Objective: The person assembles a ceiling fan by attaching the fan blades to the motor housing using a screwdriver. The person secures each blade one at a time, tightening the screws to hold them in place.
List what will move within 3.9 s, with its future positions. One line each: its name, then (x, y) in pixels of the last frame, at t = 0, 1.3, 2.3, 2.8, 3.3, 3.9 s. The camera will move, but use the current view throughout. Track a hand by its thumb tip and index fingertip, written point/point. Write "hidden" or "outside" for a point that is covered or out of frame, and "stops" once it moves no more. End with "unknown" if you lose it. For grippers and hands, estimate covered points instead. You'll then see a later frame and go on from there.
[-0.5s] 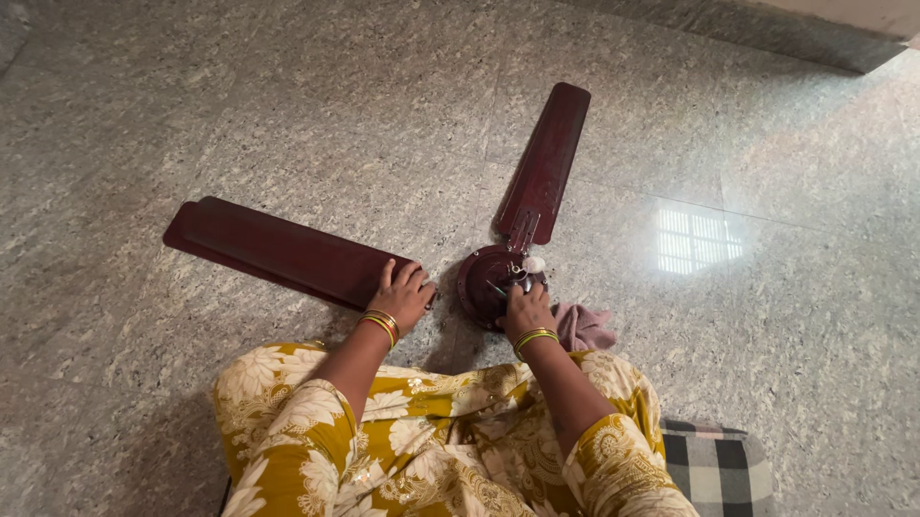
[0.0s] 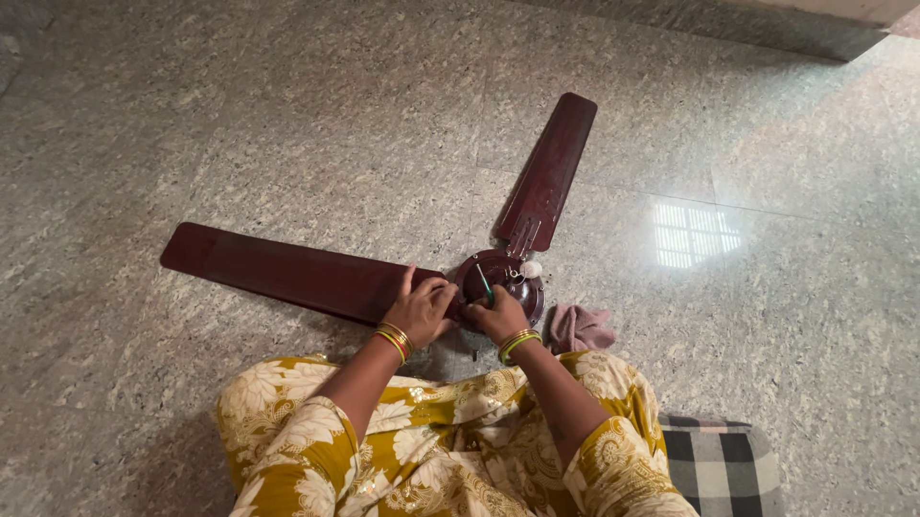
maroon fan blade: (305, 276) (292, 312) (293, 326) (291, 324) (282, 315) (289, 317)
green-handled screwdriver: (487, 286) (477, 322) (464, 302) (482, 285) (477, 269) (459, 264)
left hand: (452, 324)/(455, 285) (361, 337)/(388, 269) (361, 346)/(388, 277) (365, 347)/(398, 281) stops
right hand: (470, 311)/(485, 304) (476, 339)/(487, 330) (475, 313)/(478, 312) (474, 300)/(485, 296) (466, 288)/(479, 282) (461, 276)/(466, 270)

